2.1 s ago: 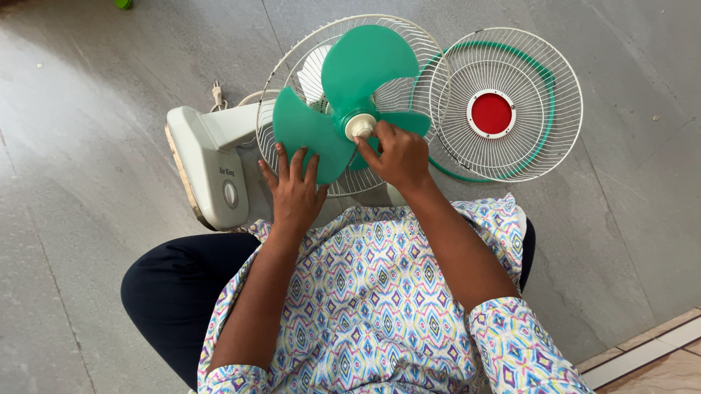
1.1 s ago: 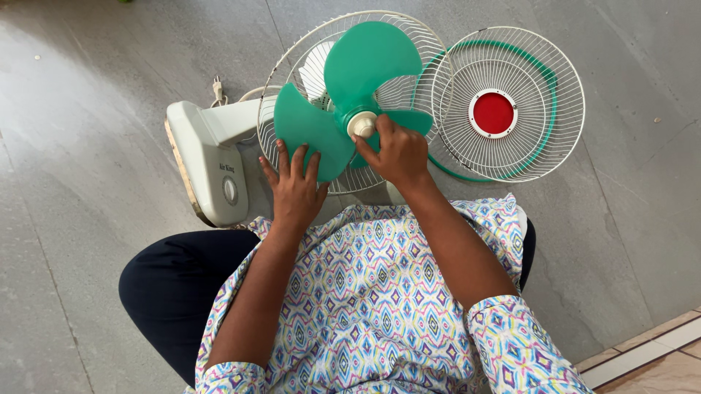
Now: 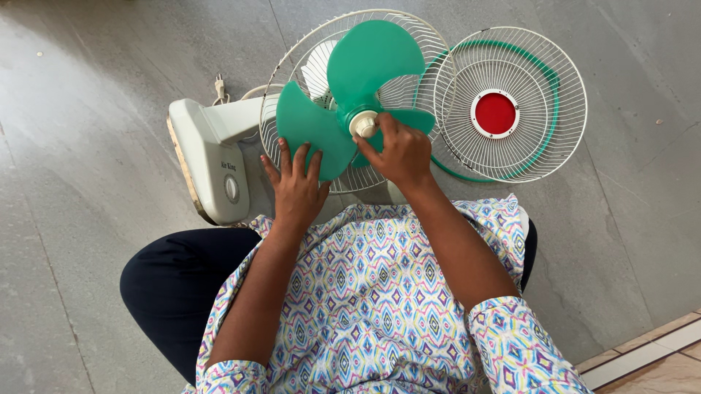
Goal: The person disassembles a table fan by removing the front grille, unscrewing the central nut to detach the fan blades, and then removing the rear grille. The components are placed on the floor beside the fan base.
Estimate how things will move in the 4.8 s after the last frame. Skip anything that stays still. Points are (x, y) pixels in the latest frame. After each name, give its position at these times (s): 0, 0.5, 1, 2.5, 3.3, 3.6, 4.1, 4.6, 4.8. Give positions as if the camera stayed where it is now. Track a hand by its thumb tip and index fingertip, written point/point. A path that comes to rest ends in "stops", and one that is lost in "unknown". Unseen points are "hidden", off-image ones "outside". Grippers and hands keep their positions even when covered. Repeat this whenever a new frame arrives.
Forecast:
small white blade cap nut: (365, 126) (364, 125) (365, 125) (476, 102) (456, 127) stops
right hand: (354, 137)/(378, 124) (358, 142)/(383, 134) (360, 135)/(383, 134) (464, 116)/(483, 114) (460, 100)/(460, 102) (400, 147)/(417, 96) (395, 146)/(405, 111) (383, 157)/(407, 125) (374, 165)/(398, 126)

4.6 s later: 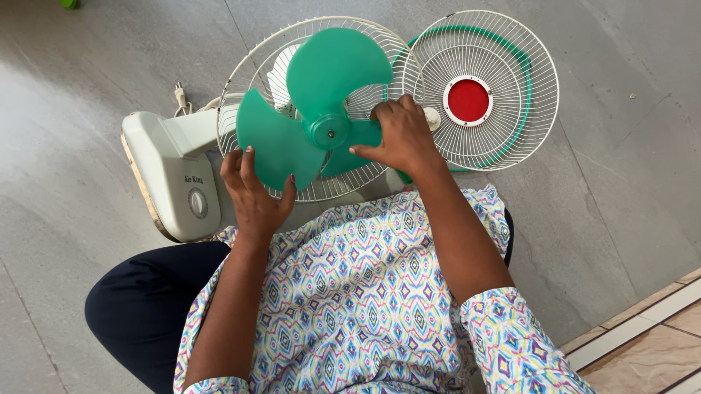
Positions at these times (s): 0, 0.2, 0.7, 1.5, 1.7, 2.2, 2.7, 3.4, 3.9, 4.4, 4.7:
green three-blade fan propeller: (330, 130) (330, 132) (324, 132) (319, 133) (318, 133) (323, 132) (365, 111) (498, 96) (470, 98) (452, 101) (452, 101)
left hand: (288, 176)/(249, 148) (291, 176)/(253, 150) (278, 172)/(245, 154) (286, 176)/(227, 152) (287, 176)/(232, 153) (285, 172)/(229, 149) (274, 173)/(225, 144) (235, 161)/(220, 150) (254, 162)/(251, 155) (270, 161)/(268, 157) (291, 167)/(288, 165)
right hand: (356, 154)/(377, 120) (347, 163)/(367, 122) (303, 155)/(337, 103) (305, 149)/(338, 116) (305, 151)/(336, 114) (312, 154)/(339, 111) (341, 139)/(374, 84) (476, 96)/(520, 94) (462, 104)/(495, 93) (367, 107)/(370, 85) (320, 138)/(321, 96)

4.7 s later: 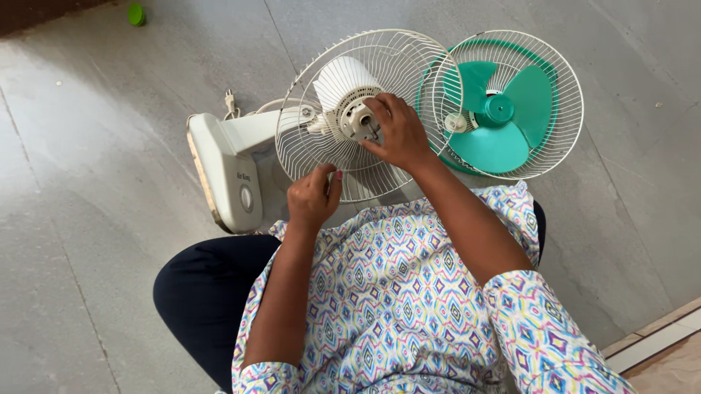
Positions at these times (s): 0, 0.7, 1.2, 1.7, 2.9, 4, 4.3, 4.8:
left hand: (336, 171)/(334, 169) (328, 163)/(327, 161) (334, 174)/(324, 143) (316, 175)/(320, 137) (316, 171)/(320, 136) stops
right hand: (362, 143)/(366, 102) (361, 130)/(359, 101) (357, 141)/(368, 104) (362, 141)/(359, 115) (354, 136)/(370, 107) (354, 140)/(370, 105) (356, 138)/(369, 107) (368, 139)/(357, 117)

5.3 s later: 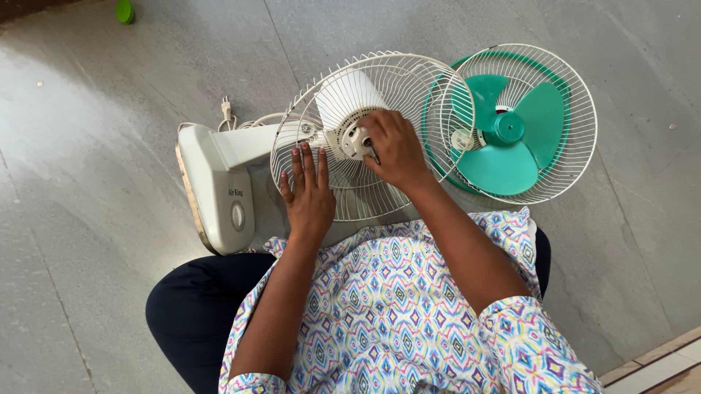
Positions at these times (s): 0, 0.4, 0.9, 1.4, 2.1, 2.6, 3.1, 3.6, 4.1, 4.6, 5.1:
left hand: (318, 186)/(319, 150) (321, 186)/(319, 150) (319, 185)/(319, 151) (319, 186)/(320, 150) (320, 183)/(320, 150) (342, 183)/(321, 150) stops
right hand: (363, 159)/(362, 126) (361, 155)/(374, 124) (375, 148)/(362, 128) (356, 154)/(374, 123) (369, 154)/(357, 134) (360, 155)/(374, 122) (371, 156)/(360, 130) (358, 153)/(376, 123) (369, 150)/(353, 143) (358, 159)/(367, 118) (435, 85)/(408, 94)

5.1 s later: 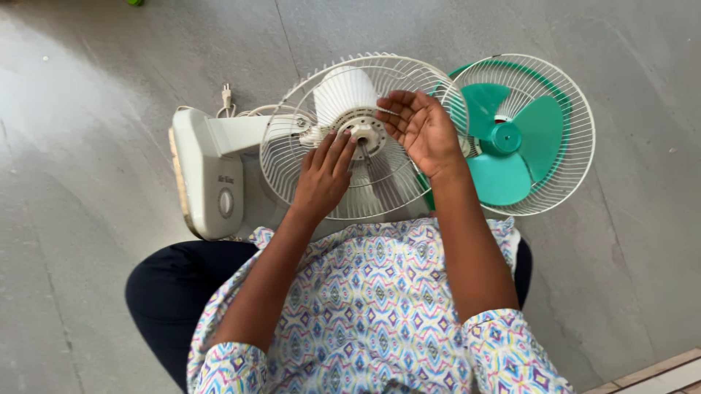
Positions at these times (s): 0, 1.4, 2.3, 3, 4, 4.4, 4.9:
left hand: (344, 168)/(351, 139) (374, 155)/(356, 135) (354, 158)/(367, 137) (371, 146)/(349, 134) (358, 155)/(361, 131) (369, 150)/(347, 132) (368, 148)/(344, 140)
right hand: (420, 91)/(392, 97) (440, 83)/(425, 93) (441, 84)/(423, 92) (442, 83)/(425, 97) (443, 82)/(427, 99) (442, 84)/(426, 100) (440, 84)/(421, 102)

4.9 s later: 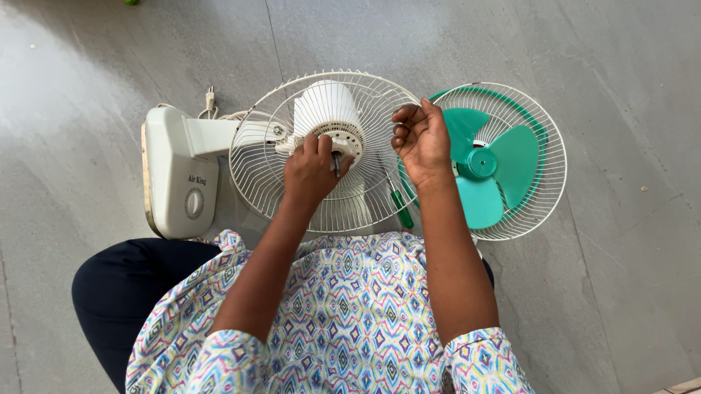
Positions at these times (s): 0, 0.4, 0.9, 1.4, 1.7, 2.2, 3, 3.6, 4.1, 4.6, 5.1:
left hand: (351, 157)/(327, 147) (279, 199)/(267, 173) (268, 182)/(252, 165) (278, 192)/(270, 171) (270, 192)/(268, 170) (269, 192)/(267, 170) (269, 192)/(267, 171) (269, 193)/(268, 172) (269, 193)/(269, 173) (270, 188)/(265, 171) (290, 191)/(287, 166)
right hand: (426, 100)/(405, 116) (375, 135)/(387, 125) (319, 170)/(348, 140) (325, 167)/(343, 142) (333, 168)/(330, 145) (319, 170)/(347, 144) (319, 174)/(340, 144) (341, 169)/(322, 156) (324, 169)/(344, 145) (327, 175)/(337, 147) (334, 174)/(340, 149)

